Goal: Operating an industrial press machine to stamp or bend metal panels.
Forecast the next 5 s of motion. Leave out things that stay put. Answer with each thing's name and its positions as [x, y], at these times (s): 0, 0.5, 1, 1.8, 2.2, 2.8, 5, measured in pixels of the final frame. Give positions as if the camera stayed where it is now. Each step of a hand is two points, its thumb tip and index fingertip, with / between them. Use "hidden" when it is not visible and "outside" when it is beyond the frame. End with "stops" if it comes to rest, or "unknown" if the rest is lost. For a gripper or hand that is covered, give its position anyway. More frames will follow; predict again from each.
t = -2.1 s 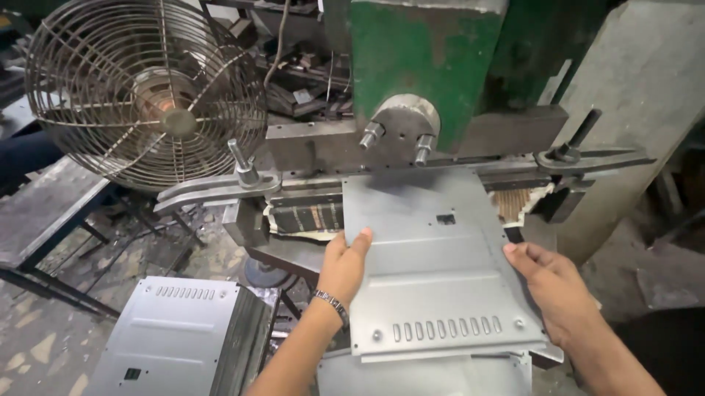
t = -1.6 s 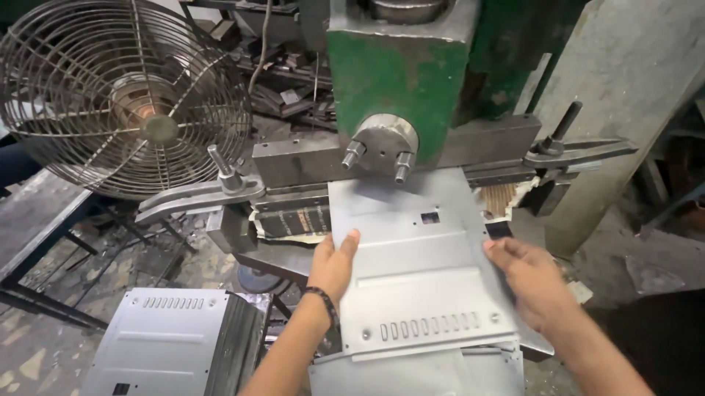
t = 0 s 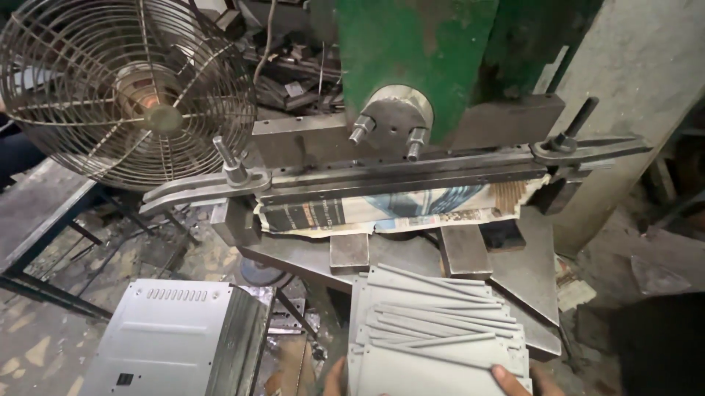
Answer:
stack of bent metal panels: [435, 343] [463, 329] [513, 304] [553, 219] [562, 242] [559, 257] hidden

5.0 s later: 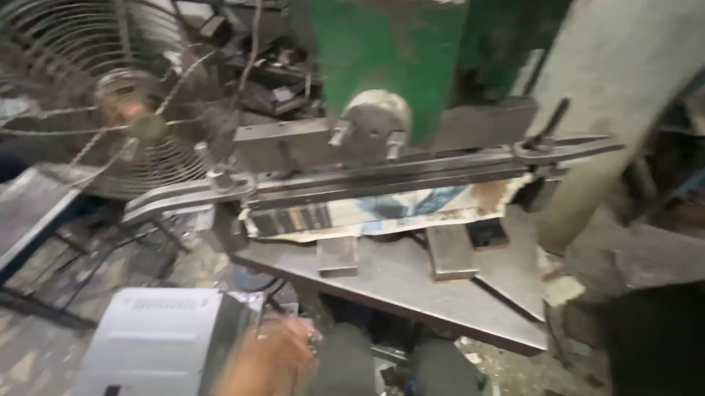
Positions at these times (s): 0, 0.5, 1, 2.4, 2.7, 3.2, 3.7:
grey vented metal panel: [149, 346] outside [214, 350] [405, 270] [391, 291] [404, 308] [404, 272]
left hand: [267, 312]/[271, 312] outside outside [347, 262]/[357, 259] [340, 285]/[352, 275] [358, 281]/[312, 231] [344, 250]/[344, 241]

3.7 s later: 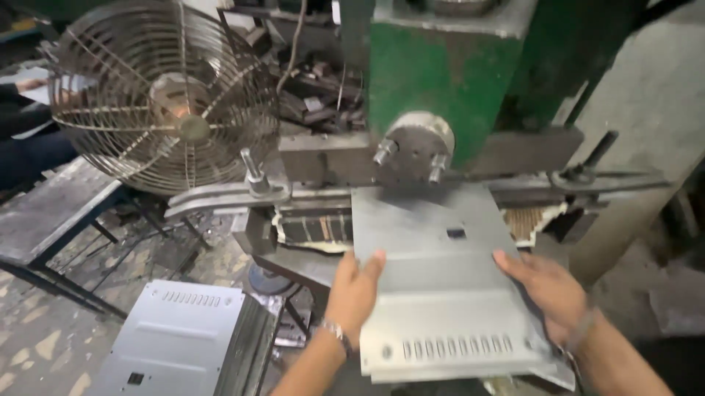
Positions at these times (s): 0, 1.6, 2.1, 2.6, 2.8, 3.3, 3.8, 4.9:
grey vented metal panel: [446, 280] [430, 388] stops
grey vented metal panel: [174, 343] [174, 343] [239, 333] [290, 324] [410, 282] [442, 275] [444, 276] [425, 301]
left hand: [378, 254]/[377, 245] [210, 281]/[215, 278] unknown

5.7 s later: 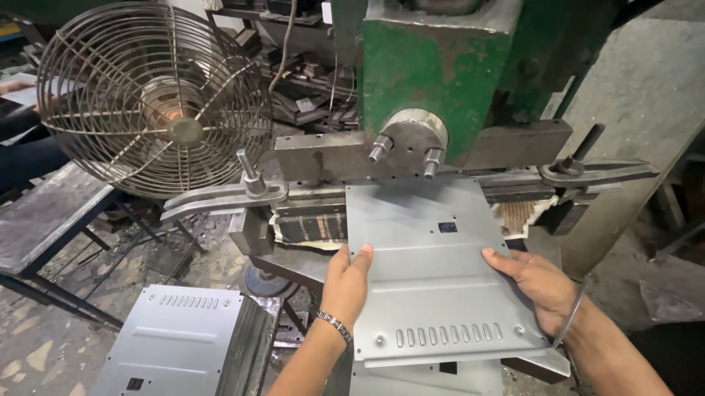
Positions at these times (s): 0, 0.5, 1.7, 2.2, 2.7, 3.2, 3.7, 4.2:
grey vented metal panel: [435, 270] [432, 272] [438, 338] [431, 372] [431, 372] [431, 372] [431, 372] hidden
grey vented metal panel: [173, 346] [173, 346] hidden [320, 306] [438, 252] [437, 254] [430, 256] [401, 354]
left hand: [367, 245]/[359, 241] [369, 257]/[370, 251] unknown
right hand: [487, 253]/[472, 263] [491, 258]/[487, 262] [486, 356]/[485, 347] [491, 326]/[454, 323] [501, 233]/[488, 245] [500, 235]/[487, 243] [493, 239]/[479, 245] [437, 340]/[435, 313]

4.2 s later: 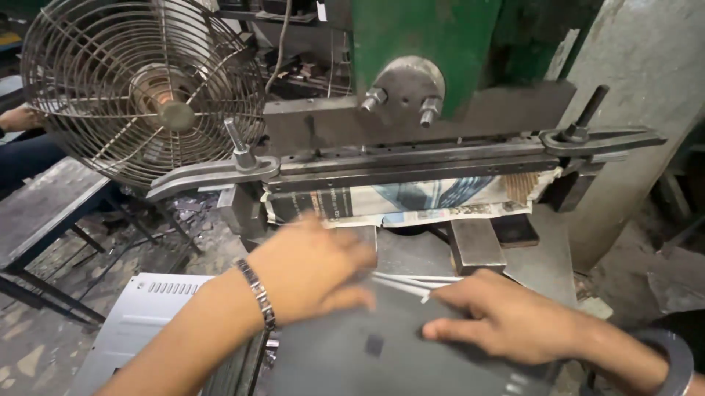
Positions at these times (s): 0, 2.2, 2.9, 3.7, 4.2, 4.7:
grey vented metal panel: [402, 346] [442, 347] [456, 364] stops
grey vented metal panel: [149, 324] [195, 331] [451, 250] [440, 253] [408, 361] [448, 248]
left hand: [369, 329]/[353, 291] [158, 391]/[170, 366] [375, 240]/[388, 249] [370, 252]/[386, 255] [415, 340]/[392, 322] [368, 230]/[375, 234]
right hand: [439, 334]/[437, 308] [518, 335]/[503, 314] [506, 220]/[495, 234] [501, 229]/[487, 238] [441, 342]/[437, 303] [510, 222]/[495, 230]

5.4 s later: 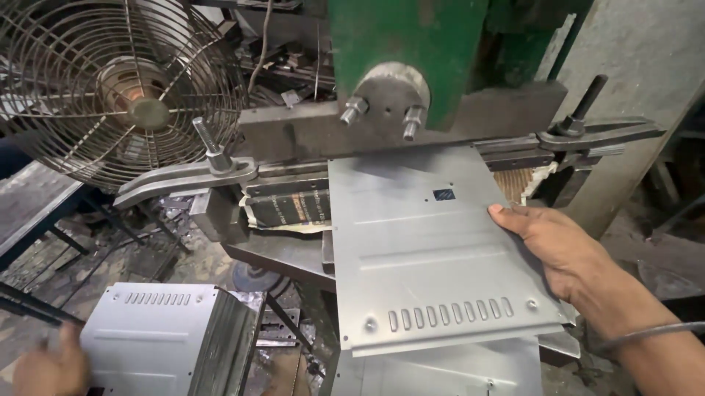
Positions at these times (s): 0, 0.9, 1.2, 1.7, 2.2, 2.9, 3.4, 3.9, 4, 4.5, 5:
grey vented metal panel: [432, 247] [433, 246] [429, 271] [456, 362] stops
grey vented metal panel: [143, 343] hidden hidden [424, 254] [435, 250] [430, 252] [420, 335] [431, 263] [433, 247] [435, 252] [432, 257]
right hand: [493, 210]/[480, 220] [511, 227]/[492, 231] [515, 269]/[504, 267] [493, 241]/[479, 252] [507, 236]/[494, 246] [506, 244]/[496, 247] [456, 279]/[465, 204] [482, 228]/[470, 247] [489, 216]/[473, 234] [493, 216]/[478, 235] [495, 223]/[480, 239]

